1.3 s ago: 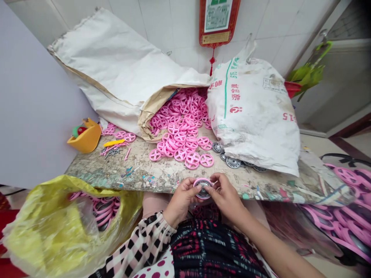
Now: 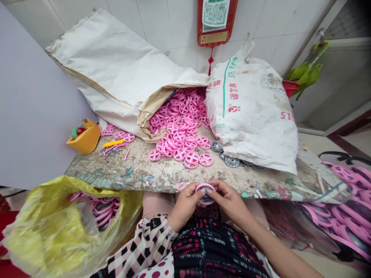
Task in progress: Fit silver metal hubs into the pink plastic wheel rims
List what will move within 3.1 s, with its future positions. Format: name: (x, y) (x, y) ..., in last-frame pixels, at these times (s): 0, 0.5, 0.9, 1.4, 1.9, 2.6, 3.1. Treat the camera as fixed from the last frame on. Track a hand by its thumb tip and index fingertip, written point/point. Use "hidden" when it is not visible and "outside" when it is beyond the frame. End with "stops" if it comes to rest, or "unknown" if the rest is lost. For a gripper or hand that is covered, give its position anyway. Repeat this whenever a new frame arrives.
pink plastic wheel rim: (205, 193) (211, 207) hidden hidden hidden hidden hidden
pink plastic wheel rim: (206, 159) (206, 159) (204, 159) (202, 191) (200, 186) (200, 192) (206, 206)
silver metal hub: (232, 161) (232, 161) (232, 161) (232, 161) (229, 161) (200, 194) hidden
left hand: (207, 190)/(208, 190) (200, 190)/(200, 182) (201, 192)/(201, 185) (204, 189)/(200, 184) (198, 186)/(197, 186) (201, 188)/(198, 187) (199, 188)/(196, 183)
right hand: (208, 191)/(207, 188) (214, 204)/(209, 200) (206, 167)/(205, 164) (210, 183)/(210, 186) (228, 160)/(230, 155) (203, 189)/(201, 185) (208, 198)/(205, 193)

